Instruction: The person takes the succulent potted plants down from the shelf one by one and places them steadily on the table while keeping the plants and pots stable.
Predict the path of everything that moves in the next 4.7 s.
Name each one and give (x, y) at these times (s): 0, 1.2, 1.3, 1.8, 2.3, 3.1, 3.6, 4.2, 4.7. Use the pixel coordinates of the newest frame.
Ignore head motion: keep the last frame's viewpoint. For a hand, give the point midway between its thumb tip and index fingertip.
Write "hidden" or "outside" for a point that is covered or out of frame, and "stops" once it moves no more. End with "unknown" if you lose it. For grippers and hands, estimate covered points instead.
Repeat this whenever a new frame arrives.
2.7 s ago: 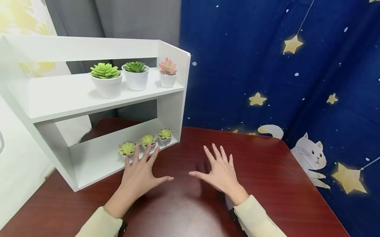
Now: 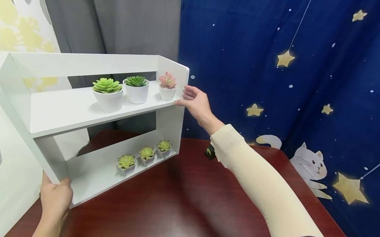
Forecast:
pink succulent in square white pot: (167, 88) (167, 85) (166, 85) (166, 87) (178, 99) (200, 134) (211, 147) (216, 159) (217, 161)
right hand: (177, 94) (160, 87) (161, 88) (166, 88) (178, 100) (199, 137) (210, 151) (215, 163) (217, 165)

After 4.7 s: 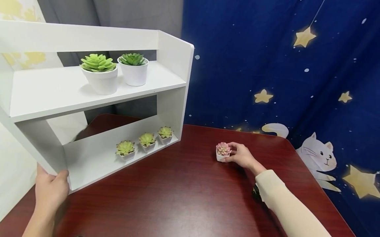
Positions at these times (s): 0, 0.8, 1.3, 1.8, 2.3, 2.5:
right hand: (220, 153) (229, 165) (207, 169) (175, 142) (159, 100) (158, 86)

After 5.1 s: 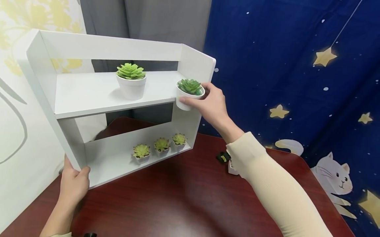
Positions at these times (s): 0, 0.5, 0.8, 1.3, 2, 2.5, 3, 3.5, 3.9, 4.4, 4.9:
dark green succulent in round white pot: (189, 94) (203, 111) (210, 126) (220, 137) (219, 148) (219, 154) (216, 157) (215, 160) (216, 160) (215, 160) (214, 162)
left hand: (75, 154) (74, 154) (73, 156) (74, 155) (76, 146) (67, 133) stops
right hand: (186, 92) (199, 109) (204, 124) (212, 135) (213, 147) (213, 152) (212, 156) (212, 160) (213, 161) (213, 159) (209, 147)

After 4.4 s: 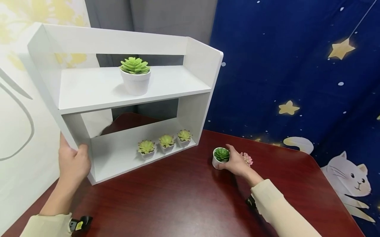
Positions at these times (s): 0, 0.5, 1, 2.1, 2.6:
right hand: (218, 156) (215, 143) (191, 120) (144, 82) (132, 73)

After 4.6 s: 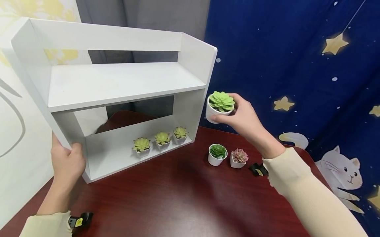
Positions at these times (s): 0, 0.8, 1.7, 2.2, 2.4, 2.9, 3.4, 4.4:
bright green succulent in round white pot: (220, 107) (251, 130) (264, 149) (260, 156) (259, 158) (258, 161) stops
right hand: (215, 106) (246, 130) (260, 149) (257, 156) (257, 158) (255, 161) (255, 162) (246, 143)

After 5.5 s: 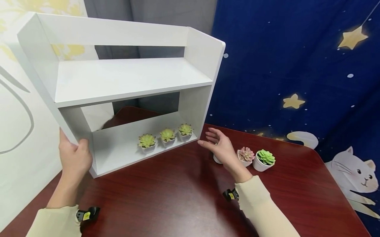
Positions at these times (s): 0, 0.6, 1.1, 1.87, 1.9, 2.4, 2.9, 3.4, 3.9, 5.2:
yellow-green succulent in small square white pot: (185, 132) (185, 132) (186, 132) (186, 132) (186, 132) (185, 135) (187, 143) (196, 151) (212, 159) (259, 176)
right hand: (201, 135) (189, 135) (182, 134) (181, 133) (181, 133) (180, 136) (181, 143) (190, 153) (206, 161) (252, 175)

